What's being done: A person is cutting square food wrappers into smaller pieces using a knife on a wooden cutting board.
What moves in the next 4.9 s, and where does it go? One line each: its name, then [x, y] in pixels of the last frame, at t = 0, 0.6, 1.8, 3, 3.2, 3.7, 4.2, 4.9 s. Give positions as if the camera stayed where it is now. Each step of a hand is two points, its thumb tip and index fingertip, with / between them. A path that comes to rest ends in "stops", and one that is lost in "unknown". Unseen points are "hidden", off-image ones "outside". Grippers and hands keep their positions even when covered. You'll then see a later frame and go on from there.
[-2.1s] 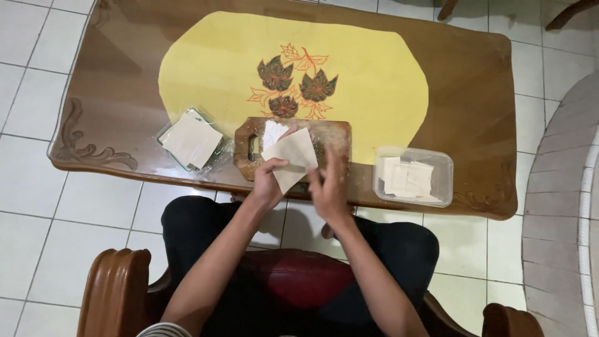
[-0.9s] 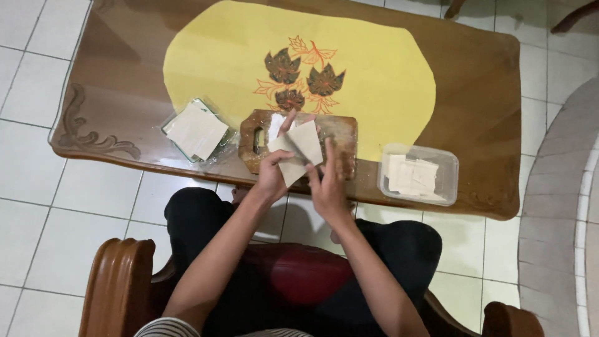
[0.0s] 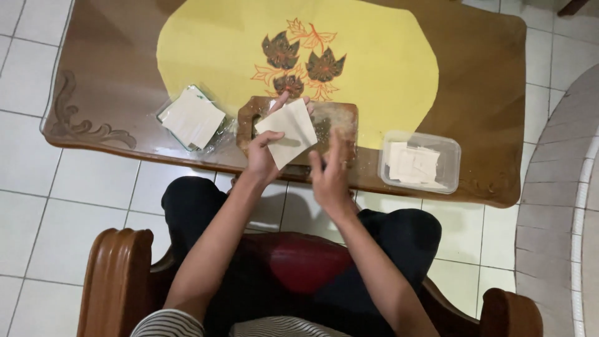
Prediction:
square pale dough wrapper: [287, 132] [286, 130] [291, 135] [292, 133] [296, 133] [297, 132] [302, 135] [301, 138]
left hand: [282, 140]/[287, 92] [279, 136]/[281, 89] [286, 134]/[283, 90] [288, 125]/[298, 102] [290, 131]/[299, 115] [292, 138]/[300, 124] [295, 143]/[301, 134] [297, 124]/[308, 114]

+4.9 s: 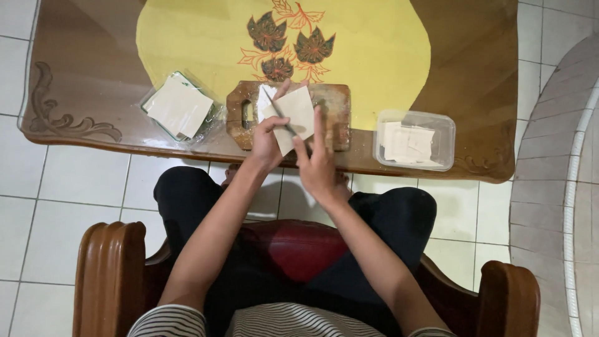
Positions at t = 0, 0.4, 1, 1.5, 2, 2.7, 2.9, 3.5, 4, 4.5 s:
square pale dough wrapper: [293, 117] [285, 116] [279, 114] [275, 110] [274, 109] [277, 108] stops
dark-handled kitchen knife: [289, 126] [288, 129] [300, 121] [292, 122] [297, 119] [290, 122] [299, 116] [302, 112] [296, 119] [302, 115]
left hand: [288, 102]/[299, 91] [281, 107]/[286, 76] [275, 116]/[271, 71] [267, 111]/[265, 73] [265, 105]/[264, 70] [271, 108]/[267, 68] stops
right hand: [296, 134]/[319, 106] [294, 135]/[315, 107] [305, 128]/[325, 101] [300, 135]/[319, 109] [304, 132]/[324, 106] [299, 137]/[317, 110] [305, 129]/[326, 105] [309, 126]/[330, 103] [303, 131]/[323, 106] [307, 127]/[331, 100]

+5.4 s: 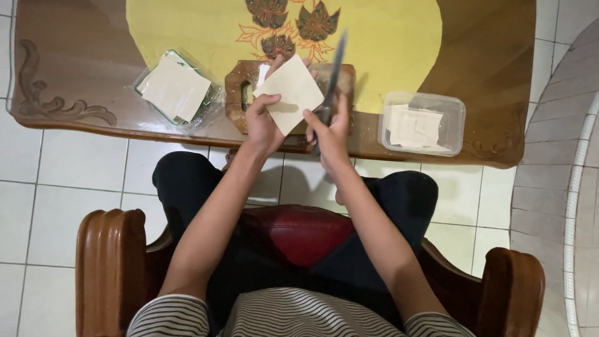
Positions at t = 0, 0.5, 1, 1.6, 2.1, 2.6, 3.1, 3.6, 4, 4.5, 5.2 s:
square pale dough wrapper: [289, 93] [302, 103] [280, 81] [280, 84] [282, 84] [277, 83] [280, 84] [275, 84] [285, 88] [306, 101] [291, 87]
dark-handled kitchen knife: [330, 90] [364, 68] [300, 102] [298, 101] [302, 100] [304, 97] [299, 105] [309, 93] [328, 89] [358, 68] [315, 93]
left hand: [282, 97]/[285, 55] [302, 100]/[314, 106] [268, 75]/[303, 60] [263, 76]/[302, 60] [268, 80]/[308, 62] [265, 72]/[301, 59] [262, 80]/[290, 70] [267, 74]/[296, 69] [273, 72]/[303, 64] [301, 100]/[313, 101] [283, 85]/[304, 79]
right hand: [304, 110]/[330, 85] [326, 95]/[368, 62] [306, 110]/[338, 80] [302, 107]/[332, 77] [304, 106]/[334, 78] [309, 105]/[336, 79] [303, 115]/[326, 88] [316, 105]/[337, 80] [307, 103]/[336, 83] [333, 92]/[372, 60] [321, 100]/[352, 72]

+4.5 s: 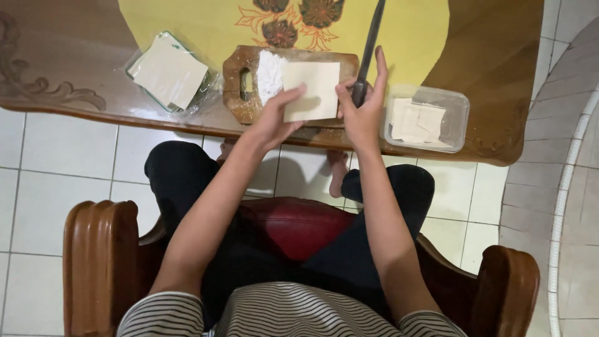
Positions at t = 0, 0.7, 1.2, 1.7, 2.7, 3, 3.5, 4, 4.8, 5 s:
square pale dough wrapper: [311, 91] [295, 76] [292, 75] [291, 75] [292, 78] [285, 76] [287, 75] [290, 78] [312, 99] [309, 101]
dark-handled kitchen knife: [367, 58] [320, 83] [305, 96] [317, 89] [314, 92] [316, 85] [302, 91] [331, 73] [369, 63] [355, 62]
left hand: [306, 90]/[317, 91] [287, 73]/[308, 67] [281, 57]/[312, 50] [281, 71]/[304, 68] [283, 67]/[307, 65] [275, 58]/[299, 55] [274, 47]/[301, 41] [282, 59]/[303, 58] [301, 90]/[317, 93] [311, 93]/[316, 95]
right hand: [339, 82]/[381, 50] [327, 91]/[361, 62] [308, 100]/[336, 68] [320, 89]/[350, 62] [317, 91]/[340, 66] [324, 86]/[349, 63] [310, 97]/[332, 71] [308, 92]/[342, 63] [334, 92]/[380, 52] [331, 92]/[374, 50]

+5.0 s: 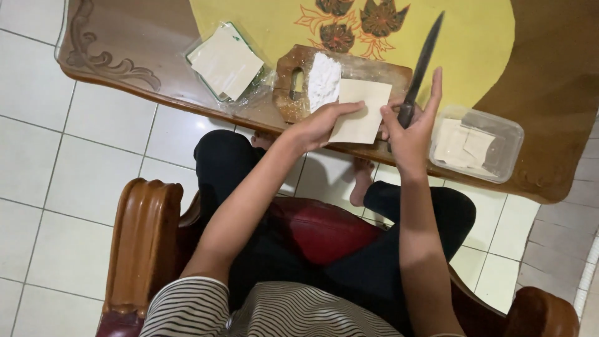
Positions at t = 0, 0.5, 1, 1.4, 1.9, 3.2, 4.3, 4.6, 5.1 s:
square pale dough wrapper: [360, 111] [350, 79] [350, 81] [359, 89] [352, 86] [350, 85] [358, 89] [353, 90] [355, 94]
dark-handled kitchen knife: [417, 80] [360, 98] [369, 99] [367, 108] [366, 103] [369, 104] [359, 108] [360, 105] [380, 95]
left hand: [365, 105]/[365, 106] [344, 73]/[374, 55] [342, 77]/[369, 72] [352, 82]/[387, 67] [345, 78]/[379, 65] [345, 72]/[360, 51] [349, 78]/[376, 62] [345, 79]/[378, 81] [350, 83]/[378, 78]
right hand: [386, 107]/[441, 70] [366, 109]/[411, 85] [370, 109]/[415, 85] [368, 117]/[405, 91] [370, 109]/[399, 86] [370, 111]/[388, 87] [359, 114]/[395, 88] [361, 110]/[390, 90] [386, 102]/[415, 81]

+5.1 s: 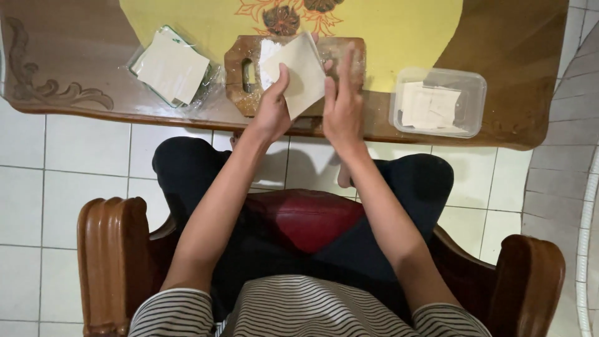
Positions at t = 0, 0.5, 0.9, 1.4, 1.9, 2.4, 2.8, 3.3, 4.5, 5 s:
square pale dough wrapper: [296, 74] [297, 75] [301, 74] [293, 72] [320, 96] [287, 61] [286, 61] [290, 63] [297, 66] [290, 67]
dark-handled kitchen knife: [322, 70] [302, 85] [313, 82] [345, 61] [373, 54] [301, 88] [313, 73] [312, 79] [303, 85] [313, 76]
left hand: [284, 63]/[317, 53] [289, 64]/[318, 47] [285, 61]/[320, 46] [280, 57]/[307, 46] [319, 96]/[328, 102] [285, 86]/[296, 70] [286, 82]/[295, 61] [290, 83]/[295, 76] [301, 81]/[302, 72] [291, 80]/[295, 69]
right hand: [329, 76]/[352, 48] [311, 96]/[339, 62] [321, 88]/[349, 58] [320, 85]/[356, 51] [347, 71]/[378, 40] [308, 94]/[337, 57] [317, 79]/[345, 48] [315, 84]/[342, 53] [311, 91]/[330, 61] [320, 85]/[339, 57]

